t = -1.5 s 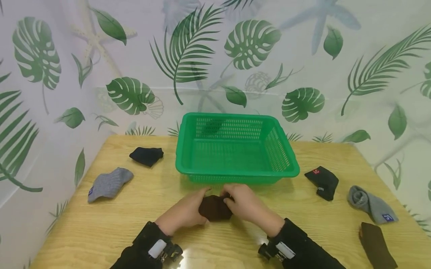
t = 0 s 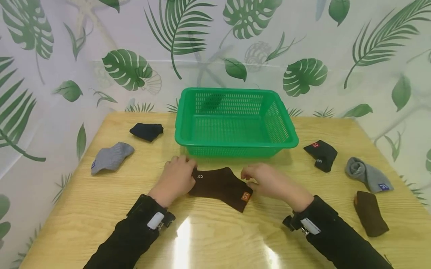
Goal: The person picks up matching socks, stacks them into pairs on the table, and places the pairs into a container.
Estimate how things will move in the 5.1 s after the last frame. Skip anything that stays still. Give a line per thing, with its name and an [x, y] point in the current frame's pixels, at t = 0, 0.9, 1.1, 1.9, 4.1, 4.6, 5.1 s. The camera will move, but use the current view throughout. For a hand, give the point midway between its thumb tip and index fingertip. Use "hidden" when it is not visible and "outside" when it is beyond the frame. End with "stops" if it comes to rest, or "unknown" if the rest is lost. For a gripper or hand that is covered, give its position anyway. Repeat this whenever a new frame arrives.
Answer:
brown sock with orange marks: [221, 186] [210, 179] [214, 185] [217, 184] [228, 230] stops
brown sock with orange marks: [370, 214] [370, 214] [370, 214] [370, 214] hidden hidden [334, 212]
left hand: [205, 170] [194, 187] [193, 186] [193, 164] [205, 193] [208, 189] [216, 183]
right hand: [247, 177] [250, 192] [255, 191] [256, 163] unknown

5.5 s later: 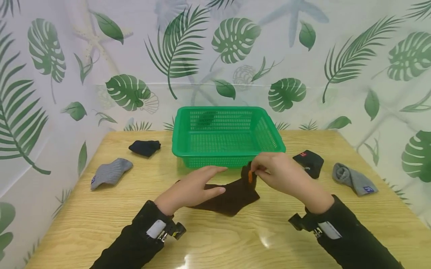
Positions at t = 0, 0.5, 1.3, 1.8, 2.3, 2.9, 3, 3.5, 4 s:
brown sock with orange marks: [248, 178] [224, 182] [206, 185] [204, 193] [201, 199] [203, 200] [204, 197] [211, 195] [210, 196]
left hand: [231, 176] [227, 177] [201, 200] [197, 198] [188, 176] [194, 187] [194, 184] [185, 187] [182, 194]
right hand: [258, 168] [238, 167] [225, 180] [218, 176] [243, 189] [226, 183] [230, 180] [257, 193] [250, 203]

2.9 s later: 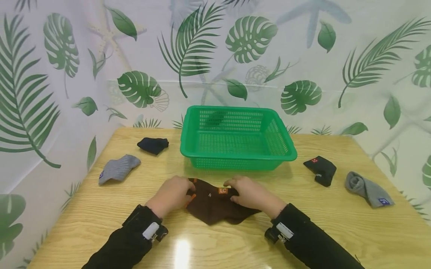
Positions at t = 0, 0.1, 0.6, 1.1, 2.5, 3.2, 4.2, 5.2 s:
brown sock with orange marks: [211, 203] [212, 200] [219, 199] [218, 199] [223, 190] stops
left hand: [202, 189] [202, 185] [193, 189] [189, 195] [193, 170] [197, 177] [225, 207] [227, 214]
right hand: [234, 186] [239, 183] [267, 198] [259, 208] [263, 175] [261, 181] [237, 195] [241, 215]

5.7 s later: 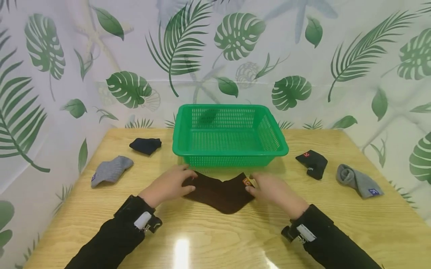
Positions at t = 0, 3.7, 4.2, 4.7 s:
brown sock with orange marks: [221, 193] [221, 142] stops
gray sock with blue marks: [111, 170] hidden [197, 196] [207, 207]
right hand: [251, 181] [231, 155] [219, 184] [212, 186]

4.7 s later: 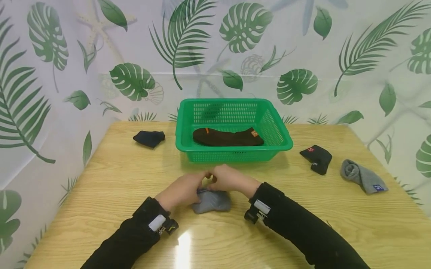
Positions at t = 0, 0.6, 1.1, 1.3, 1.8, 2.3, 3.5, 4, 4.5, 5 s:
gray sock with blue marks: [211, 201] [217, 177] [228, 196] [228, 196] [226, 191] [227, 193] [226, 197] stops
gray sock with blue marks: [363, 176] [363, 176] [363, 176] [363, 176] [363, 176] [363, 176] [363, 176] [349, 178] [333, 179] [257, 176]
left hand: [211, 184] [212, 170] [208, 195] [208, 208] [200, 188] [212, 184] [220, 200] [220, 200] [224, 198] [239, 173]
right hand: [216, 180] [222, 163] [261, 186] [260, 196] [264, 183] [248, 176] [279, 168] unknown

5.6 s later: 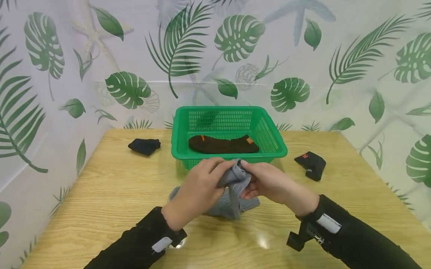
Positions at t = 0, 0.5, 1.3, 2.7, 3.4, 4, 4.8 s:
gray sock with blue marks: [221, 208] [221, 208] [221, 208] [221, 208] [221, 208] [216, 210] [219, 190]
gray sock with blue marks: [236, 182] [229, 188] [223, 210] [221, 193] [220, 198] [218, 198] [220, 182]
left hand: [235, 167] [218, 162] [196, 200] [195, 177] [192, 185] [189, 185] [195, 170]
right hand: [242, 167] [239, 182] [249, 188] [260, 167] [254, 182] [252, 183] [256, 169]

